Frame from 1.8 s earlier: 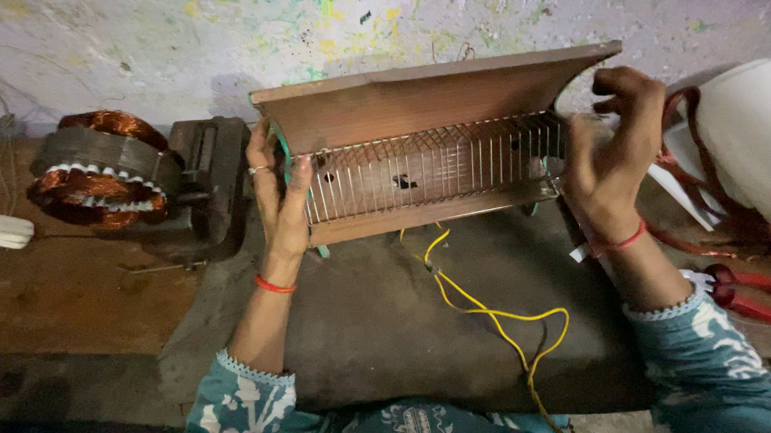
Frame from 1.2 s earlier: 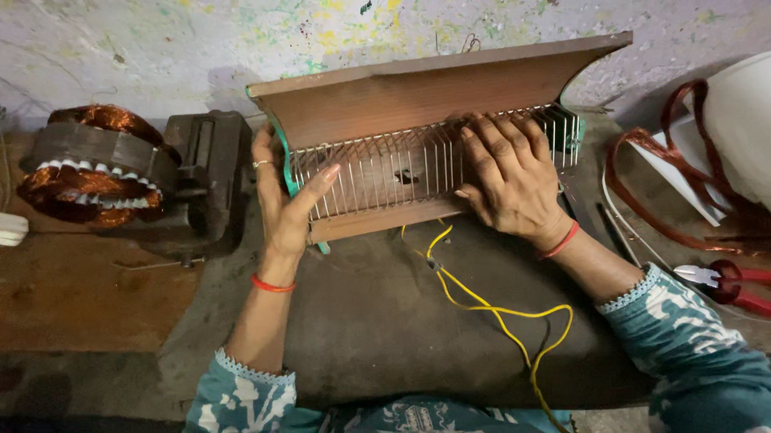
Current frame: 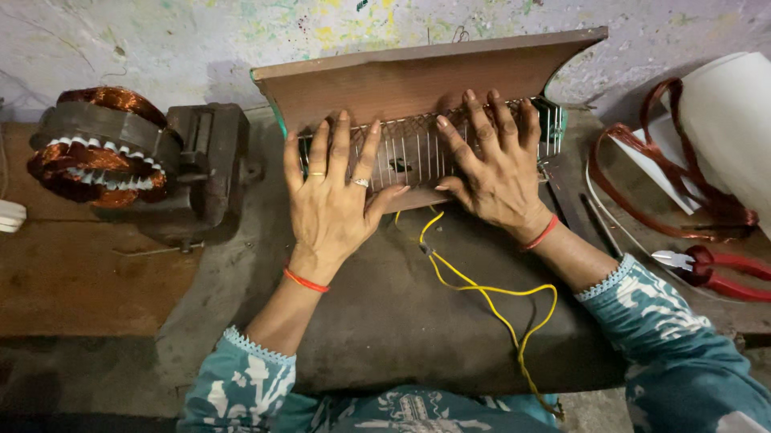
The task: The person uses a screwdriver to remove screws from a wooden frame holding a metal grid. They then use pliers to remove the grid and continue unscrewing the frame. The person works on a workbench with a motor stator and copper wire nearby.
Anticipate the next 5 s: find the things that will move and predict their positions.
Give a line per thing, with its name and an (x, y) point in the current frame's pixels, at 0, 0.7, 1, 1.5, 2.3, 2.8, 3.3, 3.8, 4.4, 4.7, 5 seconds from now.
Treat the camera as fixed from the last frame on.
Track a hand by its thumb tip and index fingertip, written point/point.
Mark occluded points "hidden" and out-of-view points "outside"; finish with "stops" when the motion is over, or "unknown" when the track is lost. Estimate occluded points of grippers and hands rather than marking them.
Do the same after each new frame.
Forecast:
left hand: (404, 184)/(375, 122) (420, 189)/(395, 127) (418, 185)/(392, 128) (410, 187)/(388, 134) (411, 189)/(385, 139) (412, 190)/(382, 139) (410, 188)/(381, 137) (408, 189)/(381, 136) (434, 200)/(406, 122) (434, 191)/(414, 117) (432, 187)/(412, 118)
right hand: (434, 183)/(441, 118) (435, 182)/(441, 119) (434, 182)/(442, 119) (436, 178)/(442, 120) (441, 190)/(451, 122) (445, 188)/(455, 119) (494, 170)/(489, 136) (495, 166)/(490, 132) (458, 192)/(455, 124) (455, 181)/(452, 117) (624, 229)/(603, 191)

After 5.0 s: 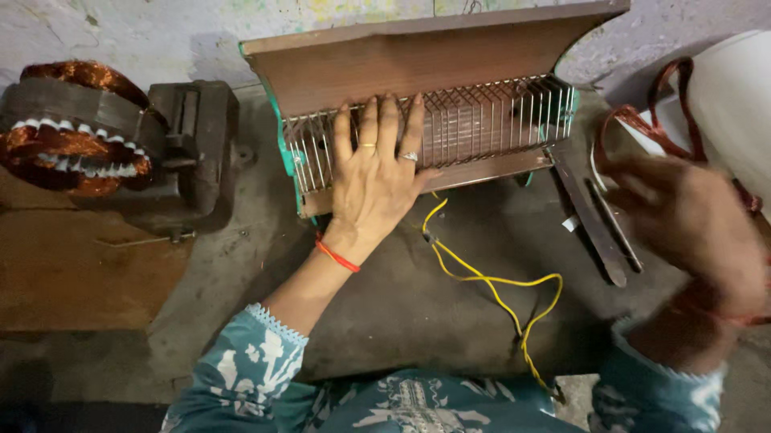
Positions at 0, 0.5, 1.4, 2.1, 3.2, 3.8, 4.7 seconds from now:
red-handled pliers: (713, 251) (704, 242) (652, 154) (480, 194) (462, 183) (506, 200) (505, 220)
white cord: (640, 224) (640, 224) (628, 235) (629, 227) stops
left hand: (435, 171)/(416, 95) (438, 172)/(419, 94) (440, 173)/(419, 99) (479, 214)/(468, 142) (469, 209)/(451, 186) (499, 222)/(478, 194) (442, 167)/(419, 95)
right hand: (636, 215)/(615, 175) (669, 245)/(684, 236) (669, 155)/(657, 128) (474, 213)/(476, 177) (642, 159)/(654, 154) (508, 237)/(531, 177) (574, 221)/(602, 192)

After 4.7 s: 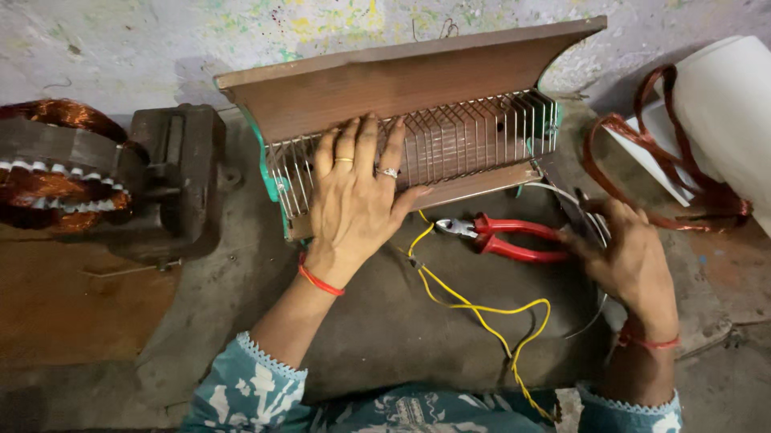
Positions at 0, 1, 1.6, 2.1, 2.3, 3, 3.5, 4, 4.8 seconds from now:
yellow-green screwdriver: hidden hidden hidden (664, 182) (664, 182) hidden hidden hidden (665, 150)
small white paper piece: (651, 161) (651, 161) (651, 161) (651, 161) (651, 161) (651, 161) (692, 158) (692, 155) (745, 157)
left hand: (423, 188)/(396, 119) (421, 188)/(400, 120) (421, 187)/(398, 120) (423, 190)/(399, 122) (424, 190)/(400, 122) (427, 190)/(400, 121) (424, 192)/(399, 120) (377, 203)/(349, 125) (511, 188)/(483, 101)
right hand: (560, 234)/(586, 205) (568, 223)/(587, 204) (575, 222)/(596, 207) (713, 253)/(754, 253) (715, 237)/(731, 225) (663, 188)/(683, 166) (652, 190)/(661, 175) (662, 179)/(673, 175) (638, 151)/(682, 128)

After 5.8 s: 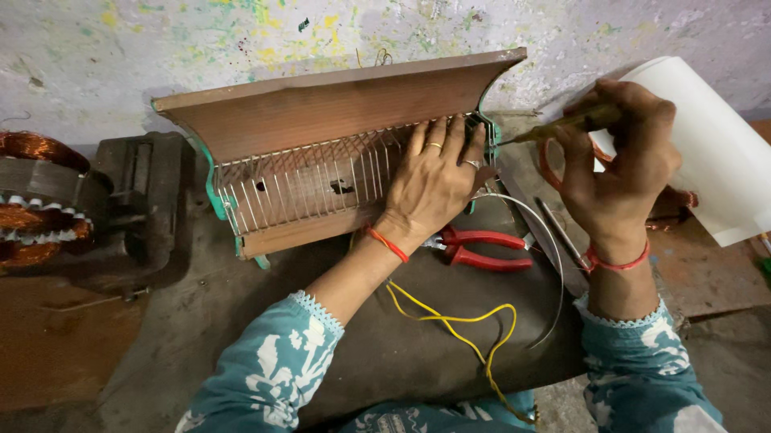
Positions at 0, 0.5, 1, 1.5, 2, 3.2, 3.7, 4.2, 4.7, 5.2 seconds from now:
yellow-green screwdriver: (571, 124) (569, 132) (562, 133) (552, 135) (539, 146) (548, 149) (545, 141) (542, 142) (534, 146) (536, 142)
left hand: (482, 166)/(479, 125) (490, 170)/(477, 124) (492, 171)/(477, 126) (489, 163)/(494, 127) (488, 169)/(499, 142) (471, 173)/(472, 121) (465, 171)/(469, 131) (467, 176)/(468, 130) (468, 174)/(466, 127) (464, 169)/(466, 131)
right hand: (577, 117)/(609, 93) (582, 126)/(613, 102) (565, 125)/(603, 103) (552, 125)/(587, 110) (593, 148)/(570, 142) (649, 118)/(588, 149) (665, 94)/(608, 138) (633, 103)/(608, 96) (608, 99)/(583, 112) (620, 85)/(583, 112)

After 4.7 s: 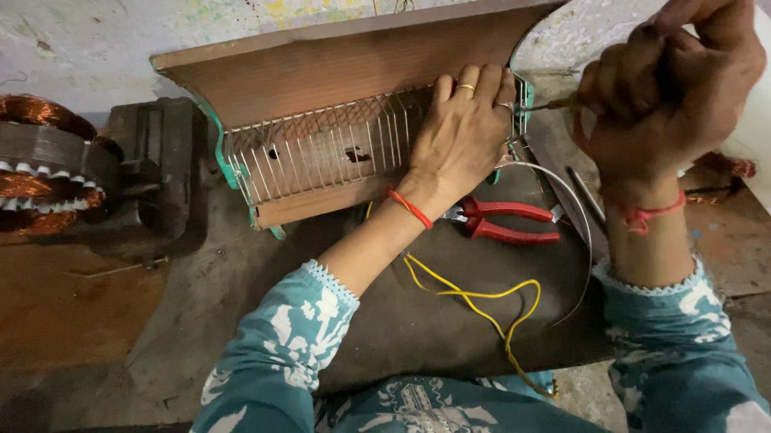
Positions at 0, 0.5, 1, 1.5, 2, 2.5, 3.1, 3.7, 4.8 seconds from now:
yellow-green screwdriver: (588, 100) (590, 94) (606, 96) (613, 90) (611, 87) (602, 91) (594, 99) (580, 103) (619, 97)
left hand: (500, 137)/(500, 82) (496, 131)/(500, 87) (509, 129)/(504, 78) (501, 122)/(507, 70) (500, 126)/(503, 83) (500, 124)/(506, 78) (497, 122)/(504, 79) (502, 124)/(505, 69) (514, 149)/(509, 69)
right hand: (691, 37)/(655, 55) (711, 17)/(654, 55) (770, 59)/(674, 102) outside/(702, 92) outside/(709, 83) outside/(696, 88) outside/(671, 100) outside/(678, 93) (676, 48)/(677, 52)

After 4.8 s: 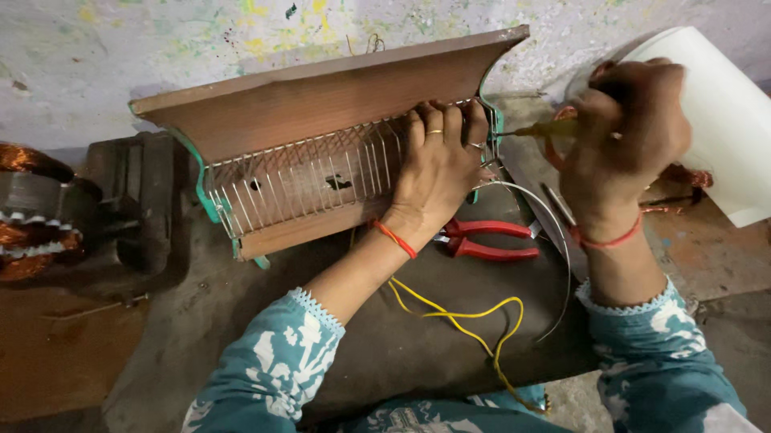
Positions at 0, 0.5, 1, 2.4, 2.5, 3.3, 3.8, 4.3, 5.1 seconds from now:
yellow-green screwdriver: (566, 127) (574, 123) (574, 138) (545, 140) (547, 138) (554, 137) (558, 134) (544, 138) (552, 128)
left hand: (486, 172)/(473, 100) (494, 168)/(472, 95) (508, 164)/(478, 95) (494, 142)/(490, 134) (495, 144)/(493, 131) stops
right hand: (608, 86)/(613, 87) (562, 137)/(588, 116) (582, 154)/(586, 140) (545, 147)/(569, 134) (553, 144)/(565, 129) (548, 135)/(580, 128) (555, 136)/(589, 118) (536, 154)/(543, 133) (553, 136)/(552, 108)

